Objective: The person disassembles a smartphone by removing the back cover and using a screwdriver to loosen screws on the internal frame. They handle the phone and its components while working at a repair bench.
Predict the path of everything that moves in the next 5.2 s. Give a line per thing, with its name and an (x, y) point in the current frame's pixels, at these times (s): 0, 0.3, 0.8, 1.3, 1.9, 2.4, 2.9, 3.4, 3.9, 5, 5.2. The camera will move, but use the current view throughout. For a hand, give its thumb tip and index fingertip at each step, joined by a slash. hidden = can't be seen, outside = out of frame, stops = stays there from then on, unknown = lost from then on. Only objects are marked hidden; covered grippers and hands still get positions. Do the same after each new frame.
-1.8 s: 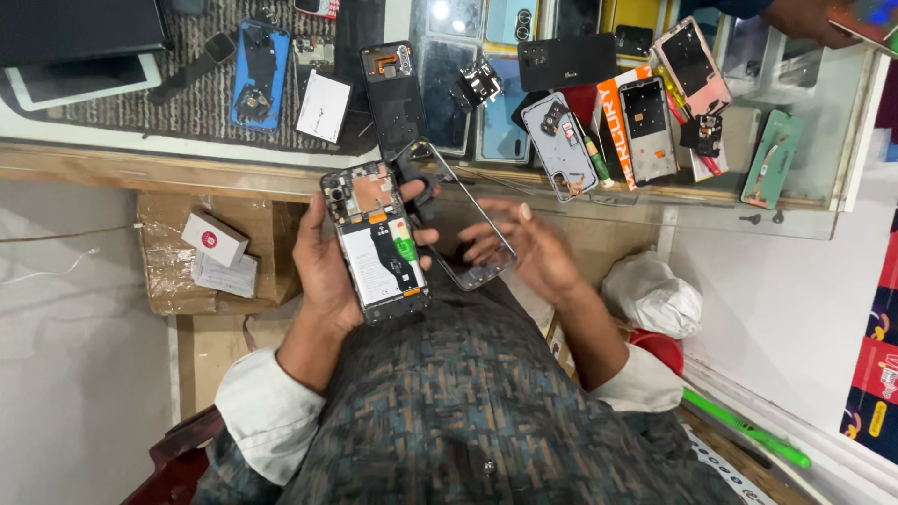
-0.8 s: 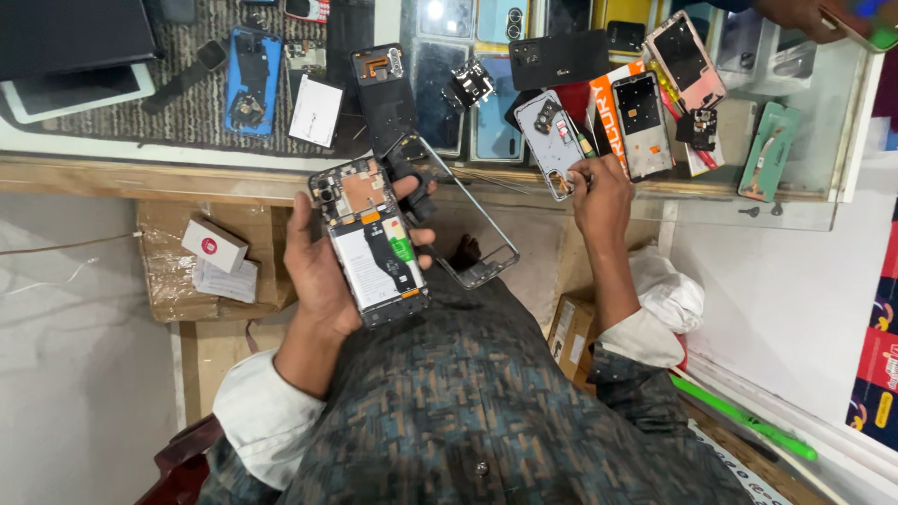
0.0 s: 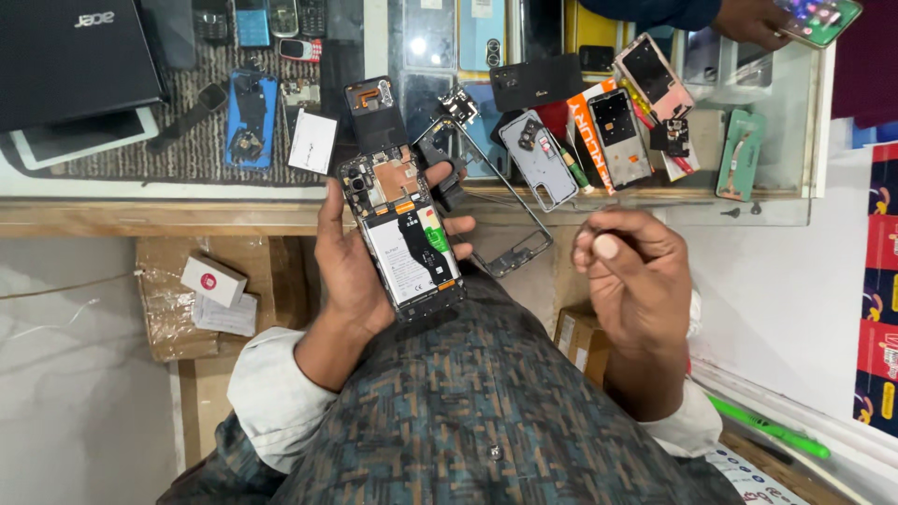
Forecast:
opened smartphone with exposed battery: (401, 233) (404, 226) (556, 258) (650, 282) (720, 338) (823, 223) (850, 126) (791, 147) (788, 217) (617, 234) (592, 222)
black phone midframe: (483, 196) (482, 191) (611, 198) (723, 234) (809, 295) outside outside (874, 103) (872, 161) (716, 206) (743, 188)
small orange flex cable: (585, 231) (561, 226) (593, 254) hidden hidden hidden hidden hidden (713, 227) (575, 237) (554, 227)
left hand: (324, 183)/(424, 156) (329, 174)/(430, 145) (489, 219)/(559, 177) (564, 261)/(677, 216) (623, 308)/(737, 268) (734, 200)/(847, 174) (774, 102)/(870, 81) (717, 135)/(786, 146) (705, 170)/(811, 136) (519, 170)/(652, 151) (493, 154)/(638, 142)
right hand: (607, 243)/(602, 219) (574, 239)/(576, 214) (630, 263)/(646, 244) (643, 325)/(655, 317) (717, 368)/(727, 361) (817, 251)/(829, 232) (857, 149)/(865, 128) (845, 161)/(850, 135) (854, 207)/(866, 194) (788, 211)/(696, 192) (807, 213)/(724, 167)

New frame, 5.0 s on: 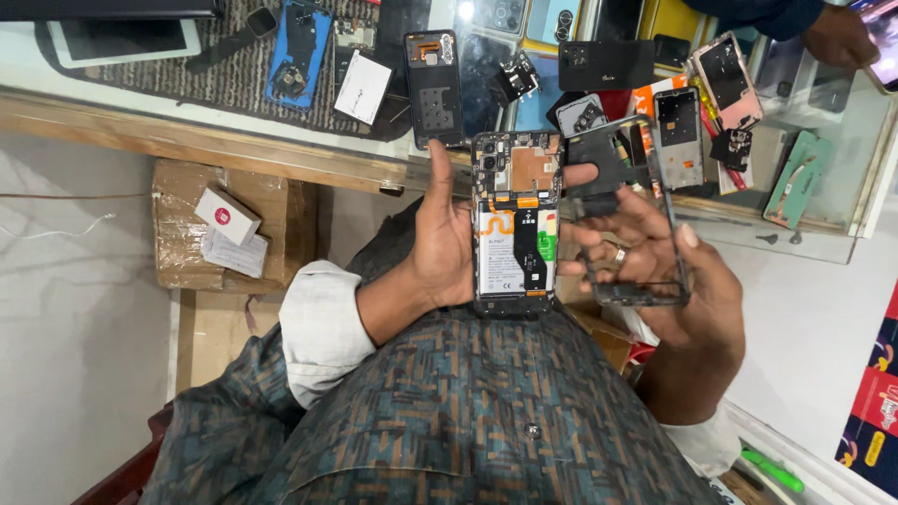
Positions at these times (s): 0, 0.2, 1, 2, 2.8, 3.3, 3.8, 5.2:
opened smartphone with exposed battery: (515, 223) (487, 207) (506, 161) (641, 161) (598, 156) (524, 156) (517, 160) (590, 252)
black phone midframe: (627, 212) (647, 196) (517, 157) (646, 160) (600, 154) (525, 155) (519, 158) (592, 252)
small orange flex cable: (495, 223) (468, 207) hidden hidden (583, 162) hidden hidden hidden
left hand: (428, 143)/(558, 144) (396, 122)/(542, 131) (425, 103)/(552, 92) (632, 120)/(682, 107) (575, 131)/(633, 119) (515, 162)/(529, 171) (492, 173)/(510, 180) (576, 293)/(589, 255)
right hand: (688, 226)/(614, 194) (697, 229)/(636, 171) (488, 225)/(556, 119) (610, 212)/(677, 112) (591, 137)/(688, 65) (574, 95)/(575, 70) (559, 117)/(569, 95) (591, 241)/(632, 191)

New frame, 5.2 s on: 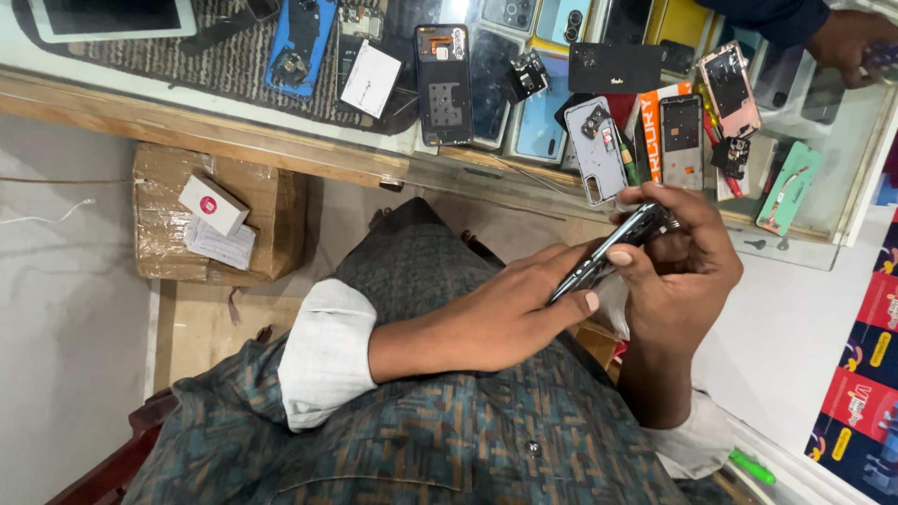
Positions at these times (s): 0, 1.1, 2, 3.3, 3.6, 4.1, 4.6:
opened smartphone with exposed battery: (608, 255) (609, 255) (602, 225) (476, 142) (471, 130) (452, 103) (432, 107)
black phone midframe: (609, 255) (610, 255) (603, 225) (477, 142) (472, 130) (454, 103) (434, 107)
left hand: (593, 298)/(604, 257) (592, 287)/(607, 250) (577, 259)/(591, 228) (452, 183)/(473, 115) (450, 175)/(468, 102) (418, 149)/(445, 70) (405, 147)/(428, 152)
right hand: (610, 244)/(652, 194) (614, 247)/(639, 199) (625, 199)/(629, 179) (481, 129)/(508, 70) (468, 118)/(497, 53) (440, 94)/(477, 25) (403, 104)/(445, 30)

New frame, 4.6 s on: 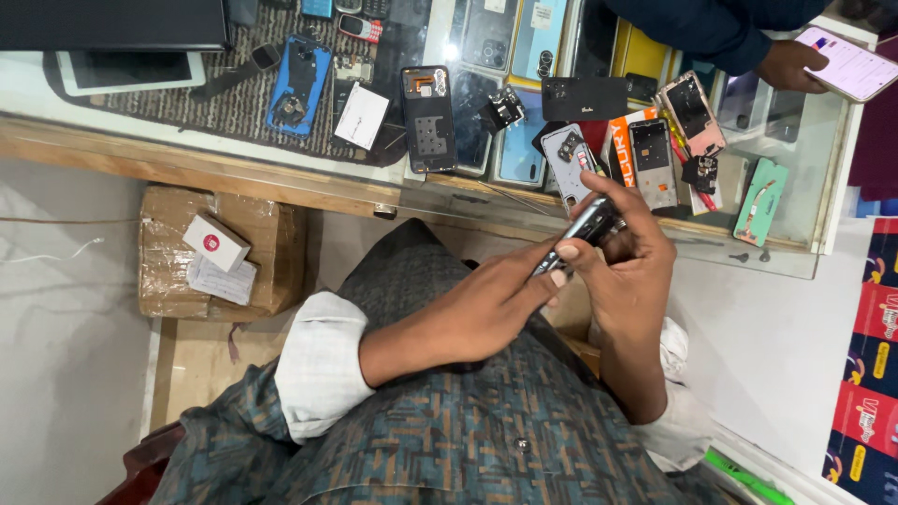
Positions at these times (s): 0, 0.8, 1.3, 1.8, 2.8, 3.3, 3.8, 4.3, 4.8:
opened smartphone with exposed battery: (577, 241) (457, 308) (379, 315) (339, 339) (364, 445) (324, 490) outside outside (297, 461)
black phone midframe: (578, 241) (458, 305) (380, 311) (340, 336) (363, 443) (324, 492) outside outside (297, 461)
small orange flex cable: hidden (449, 303) (358, 310) (318, 335) (342, 456) hidden hidden hidden hidden
left hand: (557, 278)/(562, 272) (445, 297)/(469, 303) (357, 248)/(375, 267) (310, 255)/(348, 266) (303, 402)/(342, 392) (301, 483)/(311, 461) outside outside/(215, 490) (189, 423)/(219, 404)
right hand: (554, 241)/(588, 179) (514, 241)/(509, 237) (428, 251)/(423, 244) (410, 280)/(409, 263) (397, 432)/(398, 423) outside/(351, 482) outside outside (391, 502)/(408, 497)

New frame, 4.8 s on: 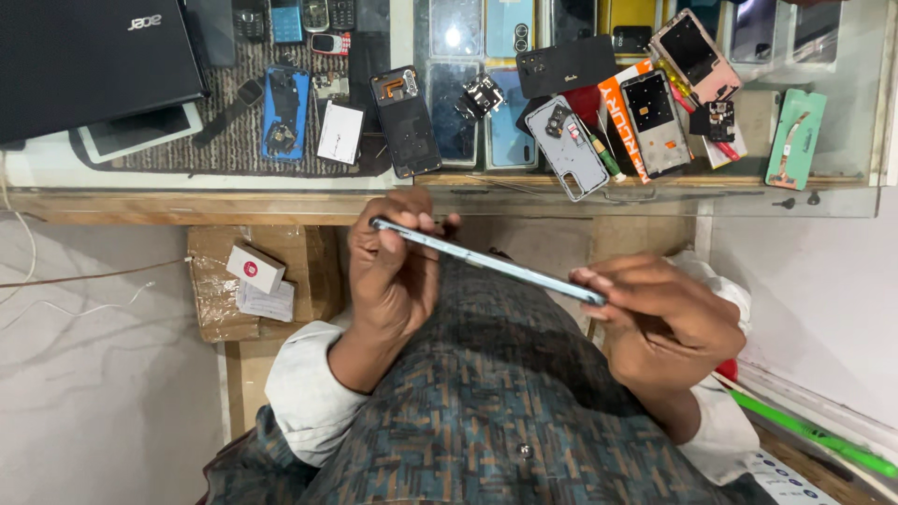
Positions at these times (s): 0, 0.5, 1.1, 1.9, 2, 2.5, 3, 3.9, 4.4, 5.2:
opened smartphone with exposed battery: (488, 261) (514, 200) (524, 194) (505, 202) (505, 192) (499, 182) (509, 140) (540, 100) (537, 84) (546, 124)
black phone midframe: (488, 261) (513, 200) (524, 194) (505, 202) (505, 192) (499, 182) (509, 140) (540, 100) (537, 84) (549, 123)
left hand: (389, 235)/(406, 225) (409, 170)/(435, 164) (511, 219)/(521, 174) (474, 196)/(504, 183) (469, 184)/(507, 177) (468, 174)/(507, 178) (475, 128)/(508, 136) (462, 51)/(502, 59) (445, 39)/(499, 41) (495, 101)/(510, 102)
right hand: (585, 287)/(601, 279) (600, 214)/(613, 196) (551, 212)/(572, 185) (532, 235)/(554, 215) (535, 226)/(560, 208) (524, 214)/(545, 193) (531, 170)/(555, 143) (568, 124)/(582, 96) (591, 118)/(601, 94) (627, 99)/(604, 93)

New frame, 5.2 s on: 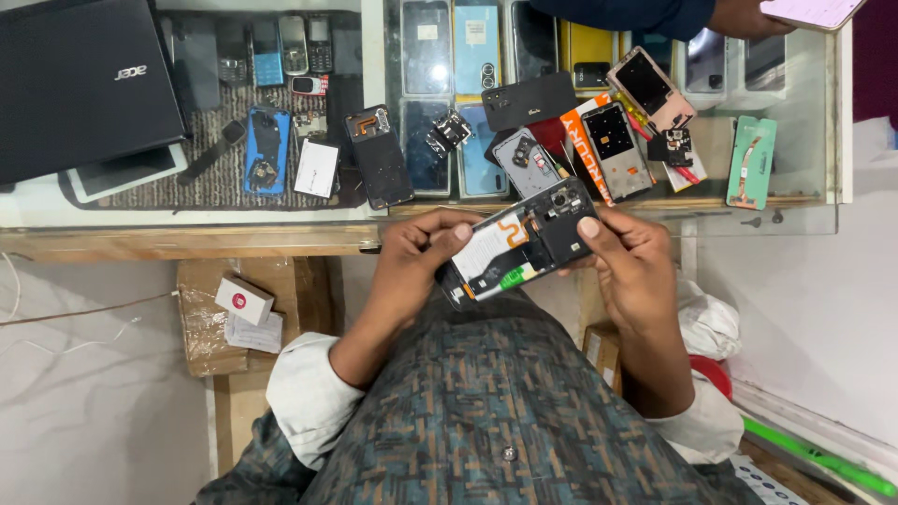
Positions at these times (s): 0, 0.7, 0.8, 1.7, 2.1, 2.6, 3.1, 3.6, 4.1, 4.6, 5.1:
opened smartphone with exposed battery: (516, 244) (444, 255) (369, 259) (389, 257) (386, 238) (419, 211) (462, 259) (424, 231) (417, 213) (453, 210) (483, 212)
black phone midframe: (519, 243) (444, 253) (369, 256) (389, 254) (387, 235) (419, 208) (462, 257) (423, 228) (416, 211) (453, 207) (483, 210)
small orange flex cable: (511, 233) (430, 250) (424, 249) (392, 245) (376, 243) (414, 253) (452, 262) (411, 234) (405, 211) (435, 207) (468, 213)
small black camera lens cover: (523, 151) (523, 151) (523, 151) (523, 151) (523, 151) (523, 151) (527, 132) (500, 102) (508, 111) (516, 110) (502, 37)
left hand: (468, 229)/(483, 222) (424, 228)/(436, 240) (341, 235)/(354, 231) (380, 231)/(383, 219) (378, 211)/(385, 195) (410, 186)/(413, 173) (447, 234)/(450, 222) (407, 204)/(416, 195) (407, 183)/(418, 175) (420, 175)/(444, 168) (449, 193)/(479, 189)
right hand: (588, 223)/(568, 213) (534, 266)/(515, 262) (525, 279)/(510, 276) outside/(596, 489) (548, 246)/(553, 228) (614, 214)/(621, 199) (514, 179)/(513, 154) (522, 119)/(517, 111) (534, 136)/(530, 129) (553, 129)/(550, 122) (597, 87)/(605, 69)

